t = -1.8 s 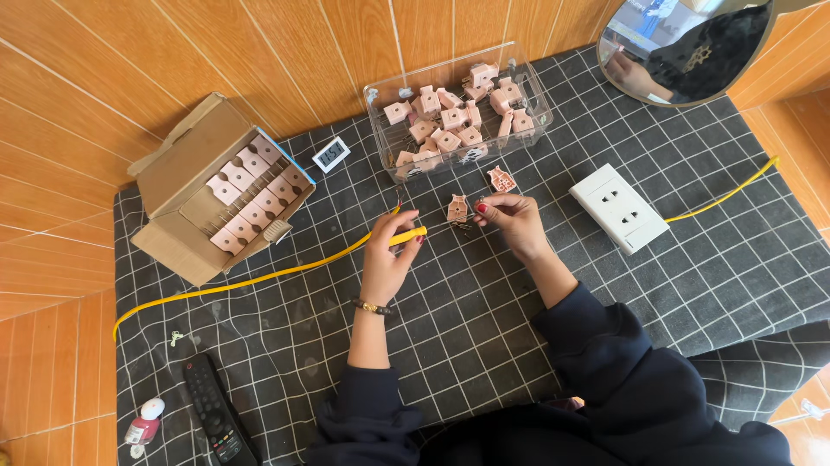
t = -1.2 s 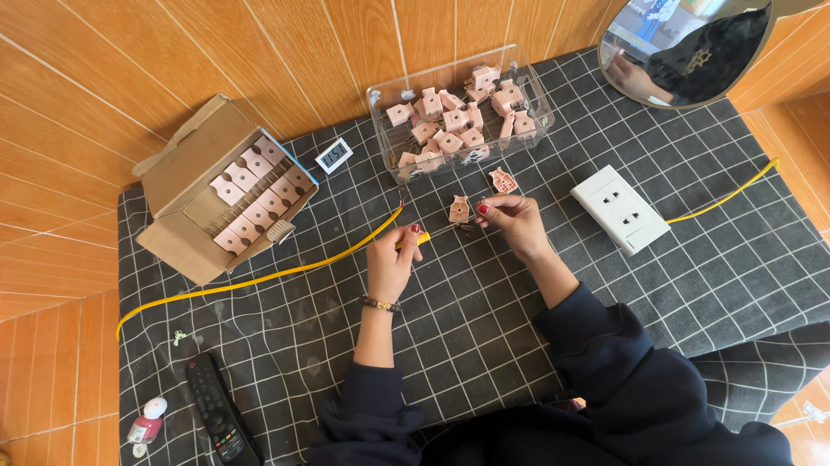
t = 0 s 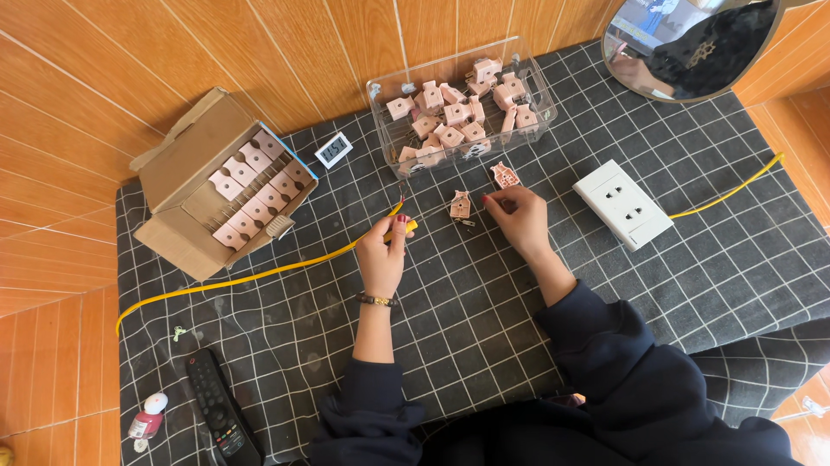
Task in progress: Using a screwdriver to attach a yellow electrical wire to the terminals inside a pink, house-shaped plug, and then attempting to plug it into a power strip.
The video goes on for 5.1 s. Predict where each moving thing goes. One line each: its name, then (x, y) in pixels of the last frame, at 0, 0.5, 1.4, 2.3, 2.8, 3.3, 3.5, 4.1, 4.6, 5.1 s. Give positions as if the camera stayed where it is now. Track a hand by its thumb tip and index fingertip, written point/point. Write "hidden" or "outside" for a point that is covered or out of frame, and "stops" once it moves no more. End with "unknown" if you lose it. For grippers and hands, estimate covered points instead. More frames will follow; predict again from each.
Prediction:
yellow-handled screwdriver: (411, 225) (412, 225) (410, 226) (419, 229) stops
small metal plug prong: (467, 221) (467, 221) (478, 207) (483, 201) (480, 206) (484, 205) stops
left hand: (402, 217)/(407, 217) (402, 217)/(408, 219) (402, 217)/(406, 217) (424, 231)/(421, 221) (426, 232)/(422, 221) (422, 229)/(427, 226) (423, 234)/(430, 221) (429, 232)/(430, 221) (424, 233)/(425, 213) (418, 227)/(419, 226)
right hand: (484, 197)/(487, 197) (473, 224)/(477, 219) (479, 207)/(480, 199) (489, 195)/(485, 190) (484, 202)/(480, 195) (482, 204)/(483, 198) (482, 203)/(481, 200) (481, 205)/(480, 198) (480, 205)/(479, 199) (488, 191)/(486, 187)

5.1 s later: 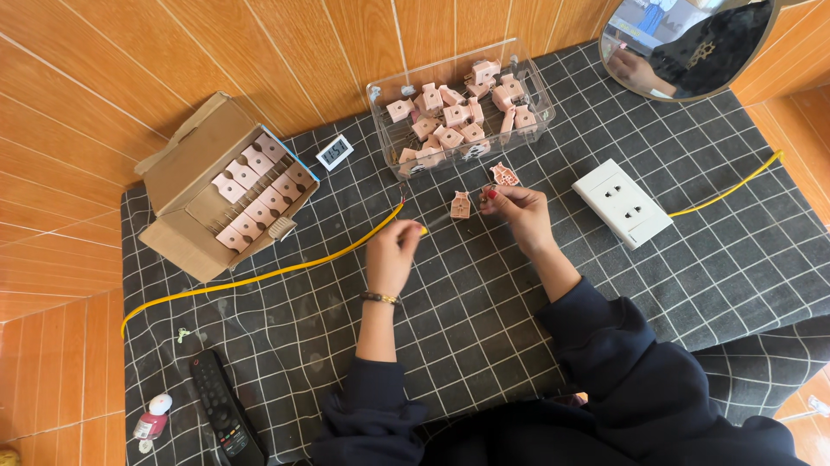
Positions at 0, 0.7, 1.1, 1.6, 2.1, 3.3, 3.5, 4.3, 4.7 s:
yellow-handled screwdriver: (421, 230) (444, 251) (444, 251) (444, 251) hidden (432, 248) (398, 238) (405, 239) (409, 234)
long yellow electrical wire: (267, 274) (267, 275) (271, 281) (289, 282) (293, 280) stops
small metal plug prong: (482, 199) (475, 208) (475, 207) (474, 212) (468, 222) (467, 221) stops
left hand: (418, 226)/(419, 226) (390, 232)/(384, 217) (390, 234)/(395, 216) (440, 241)/(448, 228) (448, 247)/(460, 237) (411, 245)/(423, 237) (380, 226)/(383, 218) (410, 234)/(408, 234) (408, 230)/(410, 225)
right hand: (487, 190)/(485, 187) (476, 201)/(475, 198) (478, 201)/(475, 198) (477, 206)/(473, 200) (471, 220)/(466, 215) (467, 219)/(462, 212) (469, 212)/(465, 205) stops

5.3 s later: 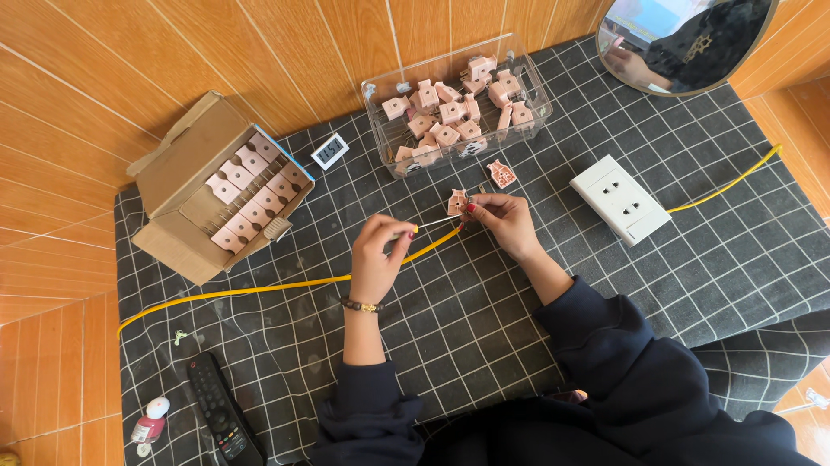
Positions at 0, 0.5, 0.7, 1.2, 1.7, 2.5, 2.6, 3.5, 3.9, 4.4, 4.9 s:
yellow-handled screwdriver: (412, 229) (413, 229) (416, 226) (415, 230) (411, 230) (420, 252) stops
small metal plug prong: (464, 210) (465, 208) (465, 208) (466, 207) (467, 205) (464, 188) (457, 184) stops
left hand: (409, 231)/(414, 227) (409, 231)/(418, 219) (411, 234)/(422, 228) (412, 232)/(417, 206) (408, 238)/(419, 219) (435, 248)/(437, 237) (429, 245)/(430, 234) stops
right hand: (463, 205)/(463, 199) (464, 203)/(464, 197) (465, 204)/(464, 199) (465, 201)/(465, 197) (469, 198)/(467, 195) (482, 187)/(475, 190) (492, 185)/(486, 187) (491, 190)/(492, 183) (500, 187)/(494, 175) (494, 188)/(486, 182) (491, 187)/(485, 186)

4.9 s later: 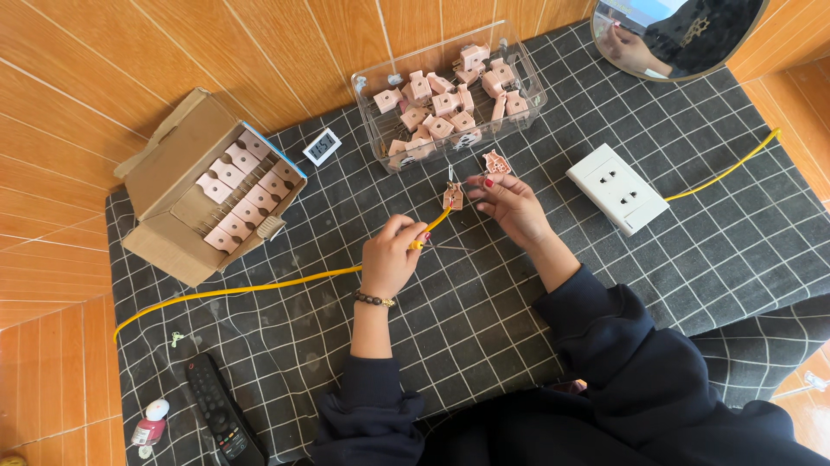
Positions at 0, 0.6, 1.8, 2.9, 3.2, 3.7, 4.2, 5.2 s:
yellow-handled screwdriver: (416, 245) (421, 252) (421, 251) (403, 228) stops
small metal plug prong: (473, 181) (467, 197) (465, 203) stops
small metal plug prong: (451, 176) (462, 188) stops
left hand: (424, 238)/(425, 228) (433, 245)/(438, 235) (428, 247)/(435, 234) (398, 225)/(399, 220) (394, 224)/(399, 227) (398, 227)/(401, 228) (395, 225)/(401, 221) (405, 230)/(414, 222)
right hand: (487, 180)/(481, 179) (473, 192)/(471, 193) (472, 198)/(468, 196) (467, 201)/(463, 197) (466, 201)/(463, 199) stops

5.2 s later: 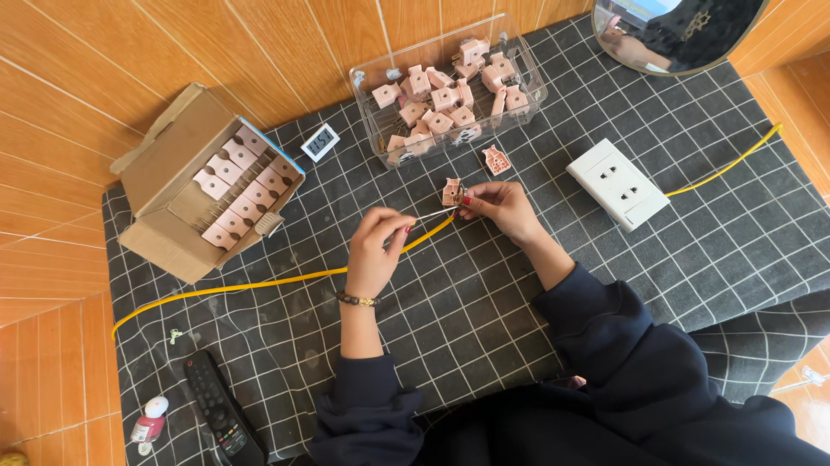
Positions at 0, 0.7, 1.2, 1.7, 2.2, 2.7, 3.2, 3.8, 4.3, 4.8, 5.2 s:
yellow-handled screwdriver: (406, 224) (405, 221) (409, 223) (381, 218) stops
pink ribbed plug shell half: (495, 160) (495, 160) (495, 160) (495, 160) (495, 160) (486, 179) (477, 174) (472, 189) (480, 188) (465, 193) (464, 196)
left hand: (404, 226)/(414, 217) (405, 221)/(410, 205) (403, 222)/(413, 208) (382, 225)/(380, 211) (430, 233)/(427, 227) (429, 232)/(426, 227) (429, 231)/(426, 222) (429, 229)/(427, 219) (429, 229)/(436, 208) (433, 229)/(446, 213) (431, 233)/(445, 215)
right hand: (462, 201)/(463, 197) (461, 201)/(461, 197) (464, 199)/(464, 196) (459, 199)/(458, 196) (469, 190)/(468, 184) (484, 189)/(488, 175) (470, 192)/(481, 161) (468, 197)/(467, 171) (477, 181)/(463, 183) (458, 209)/(451, 186) (461, 212)/(450, 192)

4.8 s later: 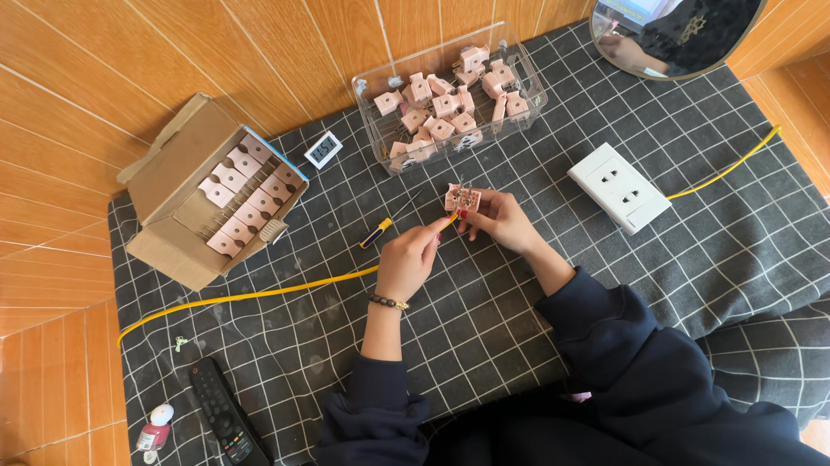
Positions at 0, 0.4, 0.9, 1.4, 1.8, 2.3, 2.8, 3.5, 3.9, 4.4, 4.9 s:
long yellow electrical wire: (293, 287) (293, 288) (293, 288) (296, 294) (296, 291) (298, 290) (295, 292) (296, 290) (295, 296) (293, 303) (295, 304)
pink ribbed plug shell half: (467, 199) (466, 202) (467, 205) (470, 201) (466, 207) (466, 210) (467, 205) (465, 206) (456, 217) (450, 228) (450, 229)
small metal plug prong: (467, 192) (467, 194) (468, 197) (475, 194) (474, 194) (474, 195) (473, 195) (472, 194) (463, 210) (458, 223) (456, 224)
small metal plug prong: (460, 188) (461, 190) (462, 193) (464, 192) (463, 192) (463, 192) (462, 192) (462, 192) (452, 208) (446, 220) (446, 221)
left hand: (435, 236)/(448, 219) (433, 240)/(447, 222) (435, 242)/(448, 225) (440, 244)/(454, 223) (442, 240)/(461, 210) (444, 240)/(464, 206) (444, 238)/(454, 209) (445, 241)/(457, 228) (434, 226)/(436, 211) (437, 228)/(439, 216) (437, 229)/(439, 218)
right hand: (460, 216)/(452, 193) (462, 218)/(452, 198) (459, 209)/(454, 214) (463, 201)/(456, 213) (458, 213)/(456, 220) (457, 219)/(460, 224) (461, 200)/(456, 218) (458, 202)/(449, 206) (446, 219)/(451, 230) (445, 232)/(449, 238) (443, 236)/(446, 240)

